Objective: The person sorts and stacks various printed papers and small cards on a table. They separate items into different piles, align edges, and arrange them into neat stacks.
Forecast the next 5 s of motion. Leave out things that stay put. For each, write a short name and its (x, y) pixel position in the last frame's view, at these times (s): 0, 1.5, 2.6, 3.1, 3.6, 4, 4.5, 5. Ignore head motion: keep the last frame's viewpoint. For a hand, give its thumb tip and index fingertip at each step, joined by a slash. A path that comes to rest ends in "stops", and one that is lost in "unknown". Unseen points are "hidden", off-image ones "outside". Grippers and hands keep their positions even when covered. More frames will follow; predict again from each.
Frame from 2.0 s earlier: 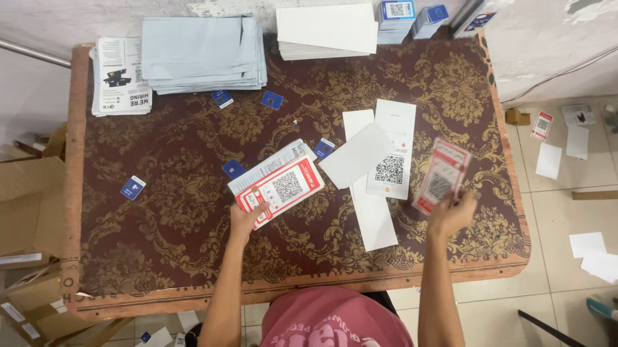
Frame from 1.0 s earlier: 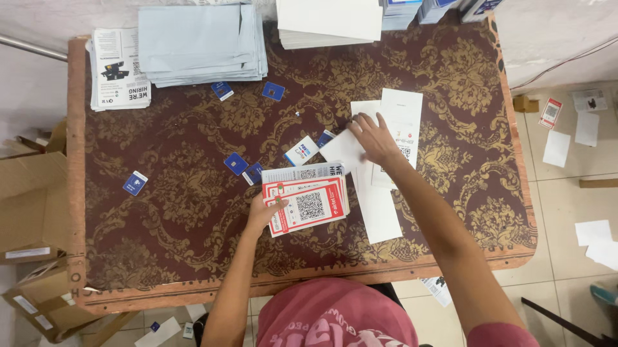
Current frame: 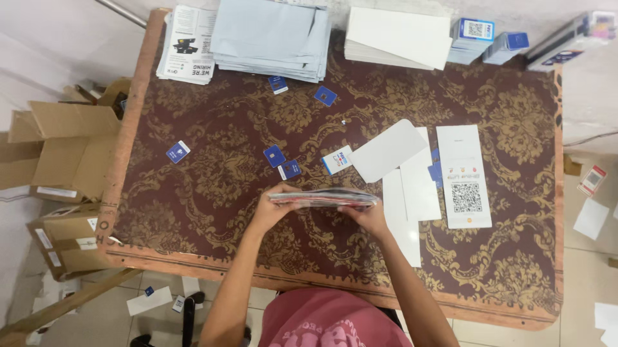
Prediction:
bundle of red QR cards and flyers: (323, 199) (191, 49) stops
small blue card: (274, 155) (274, 155) (268, 155) (271, 156) (275, 88) (278, 92) (283, 98) (313, 106)
small blue card: (289, 170) (289, 170) (272, 164) (274, 163) hidden hidden hidden hidden
small blue card: (278, 85) (278, 85) (278, 85) (278, 85) (278, 85) (282, 94) (287, 102) hidden
small blue card: (325, 95) (325, 95) (325, 95) (325, 95) (325, 95) (325, 95) (325, 95) (332, 112)
left hand: (299, 205)/(296, 197) (234, 148)/(216, 138) (275, 164)/(262, 156) (275, 174)/(271, 150) (273, 95)/(271, 81) (280, 86)/(273, 76) (286, 101)/(266, 78) (333, 97)/(343, 94)
right hand: (341, 209)/(343, 198) (304, 187)/(305, 173) (340, 272)/(344, 253) (327, 232)/(329, 211) (331, 225)/(338, 202) (330, 230)/(337, 208) (331, 227)/(339, 204) (334, 227)/(341, 205)

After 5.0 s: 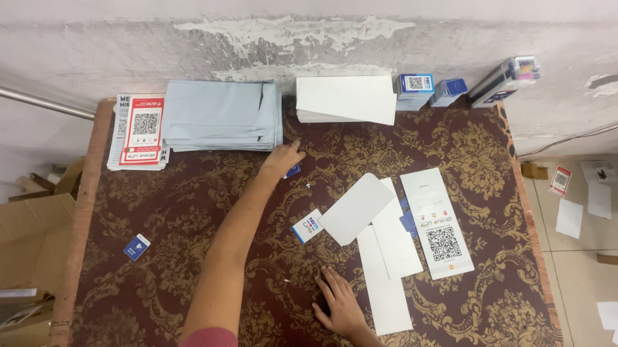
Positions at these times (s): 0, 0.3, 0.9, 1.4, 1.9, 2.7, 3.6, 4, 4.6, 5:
small blue card: (273, 164) (294, 166) (273, 188) (123, 246) (134, 253) (264, 275) (361, 268) (465, 117) (458, 88) (451, 86)
left hand: (291, 159)/(300, 154) (296, 173)/(289, 154) (272, 203)/(264, 181) (130, 253)/(113, 243) (139, 268)/(126, 254) (268, 289)/(257, 272) (367, 283)/(362, 250) (341, 249)/(323, 230) (333, 244)/(320, 224) (337, 243)/(324, 222)
right hand: (314, 304)/(318, 276) (316, 305)/(320, 277) (310, 300)/(314, 272) (310, 302)/(312, 275) (306, 308)/(308, 281) (300, 274)/(305, 267) (374, 271)/(375, 261) (474, 129)/(476, 123) (470, 95)/(474, 93) (455, 95)/(463, 95)

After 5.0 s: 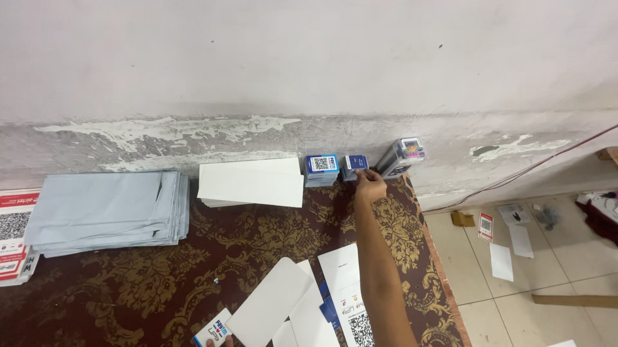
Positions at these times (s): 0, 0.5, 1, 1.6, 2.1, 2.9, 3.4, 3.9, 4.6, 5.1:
rounded white QR sheet: (268, 302) (268, 302) (268, 302) (268, 302) (268, 302) (265, 304) (261, 283) (261, 283) (220, 291) (229, 256)
long white sheet: (312, 315) (312, 315) (312, 315) (312, 315) (312, 315) (312, 315) (315, 297) (311, 293) (258, 299) (255, 226)
pair of small blue cards: hidden hidden hidden hidden hidden hidden (328, 294) (310, 290) (273, 254) (240, 221)
left hand: (251, 336)/(235, 312) (252, 340)/(234, 315) (251, 344)/(233, 317) outside/(235, 331) outside/(233, 330) outside outside outside (239, 311)/(231, 286) (213, 223)/(215, 225)
right hand: (359, 171)/(366, 171) (343, 159)/(375, 157) (350, 161)/(365, 162) (344, 166)/(375, 156) (264, 199)/(254, 184) (285, 323)/(250, 288) (293, 337)/(331, 306) (290, 316)/(326, 287) (281, 308)/(282, 296) (293, 223)/(292, 219)

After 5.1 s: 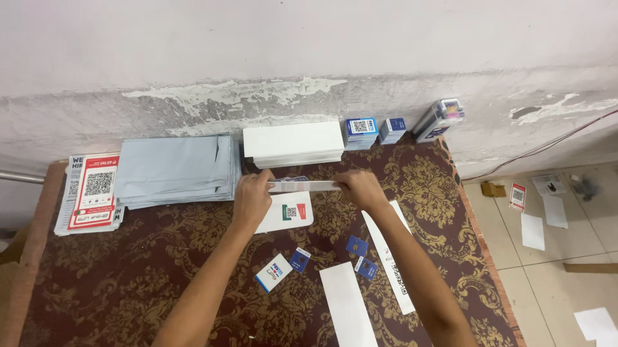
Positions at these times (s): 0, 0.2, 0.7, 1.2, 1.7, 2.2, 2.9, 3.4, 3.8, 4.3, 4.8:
long white sheet: (303, 186) (294, 145) stops
pair of small blue cards: (293, 179) (283, 160) (281, 147) (294, 162) (349, 209) (372, 222) (401, 129) (390, 132) stops
left hand: (268, 182)/(270, 184) (264, 161)/(267, 156) (271, 161)/(270, 147) (278, 168)/(280, 153) (343, 213)/(348, 196) (366, 223)/(370, 218) (398, 144)/(404, 138) (387, 141)/(395, 133) (389, 136)/(395, 132) (340, 259)/(337, 247) (330, 294)/(327, 259)
right hand: (338, 183)/(336, 180) (334, 151)/(323, 150) (307, 162)/(306, 156) (304, 175)/(299, 166) (360, 210)/(374, 194) (385, 227)/(384, 215) (416, 143)/(416, 136) (407, 137)/(405, 132) (405, 137)/(408, 128) (386, 270)/(419, 233) (379, 270)/(415, 244)

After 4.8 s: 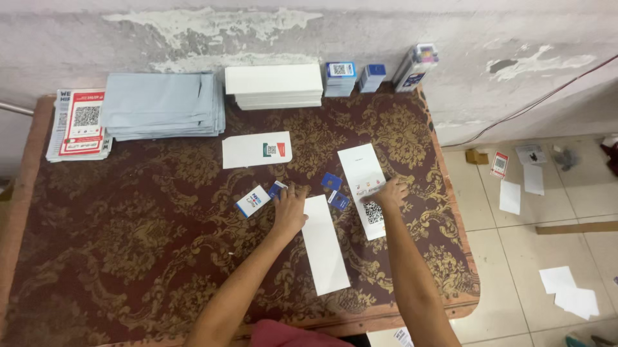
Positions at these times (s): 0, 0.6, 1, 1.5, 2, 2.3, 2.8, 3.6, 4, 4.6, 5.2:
long BHIM UPI QR sheet: (367, 191) (376, 190) (376, 190) (376, 190) (376, 190) (376, 190) (375, 193) (375, 191) (373, 192) (302, 129) (282, 100)
long white sheet: (324, 245) (314, 245) (297, 196) (273, 75) (276, 78) stops
left hand: (307, 218)/(305, 187) (291, 257)/(323, 229) (274, 190)/(286, 186) (265, 90)/(259, 68) (231, 77)/(229, 83) (225, 79)/(233, 90) (285, 113)/(296, 84) (288, 103)/(307, 98) (284, 105)/(305, 100) (286, 108)/(304, 98) (241, 125)/(236, 118)
right hand: (357, 204)/(394, 182) (306, 264)/(335, 226) (326, 209)/(309, 194) (314, 85)/(317, 61) (320, 78)/(324, 79) (318, 83)/(322, 83) (359, 188)/(402, 185) (359, 213)/(403, 199) (368, 206)/(402, 197) (299, 139)/(297, 140) (319, 126)/(332, 115)

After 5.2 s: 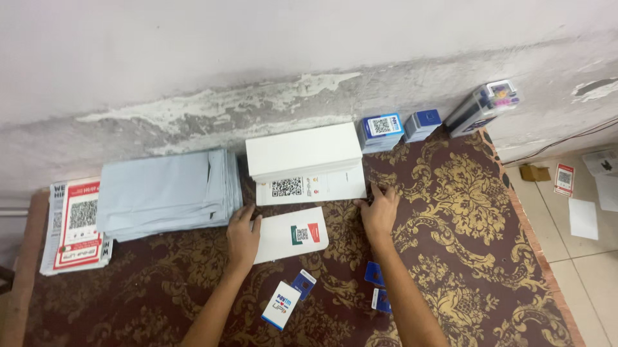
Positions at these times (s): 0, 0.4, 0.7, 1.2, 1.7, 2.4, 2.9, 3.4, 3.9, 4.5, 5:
long BHIM UPI QR sheet: (311, 185) (299, 182) (301, 180) (303, 188) (297, 175) (298, 183) (296, 182) (298, 193) stops
rounded white QR sheet: (289, 234) (289, 234) (289, 234) (289, 234) (289, 234) (289, 234) (289, 234) (267, 247) (293, 172) (296, 153) (292, 149)
Paytm UPI card: (281, 306) (281, 306) (281, 306) (281, 306) (281, 306) (281, 306) (281, 306) (281, 306) (281, 306) (281, 306) (275, 293)
two small blue cards: (379, 288) (379, 288) (379, 288) (379, 288) (379, 288) (379, 288) (379, 288) (379, 288) (379, 288) (379, 288) (366, 279)
left hand: (261, 212)/(253, 202) (276, 211)/(258, 199) (281, 204)/(259, 194) (254, 205)/(256, 197) (257, 199)/(257, 196) (253, 203)/(255, 204) (252, 199)/(254, 198) (252, 245)/(250, 213) (269, 188)/(270, 174) (269, 164)/(273, 161) (278, 325)/(254, 302)
right hand: (354, 202)/(369, 187) (355, 199)/(359, 186) (356, 190)/(354, 180) (336, 193)/(336, 188) (313, 189)/(307, 184) (354, 182)/(353, 180) (355, 185)/(350, 179) (300, 260)/(293, 208) (336, 165)/(329, 169) (344, 172)/(332, 162) (359, 314)/(367, 268)

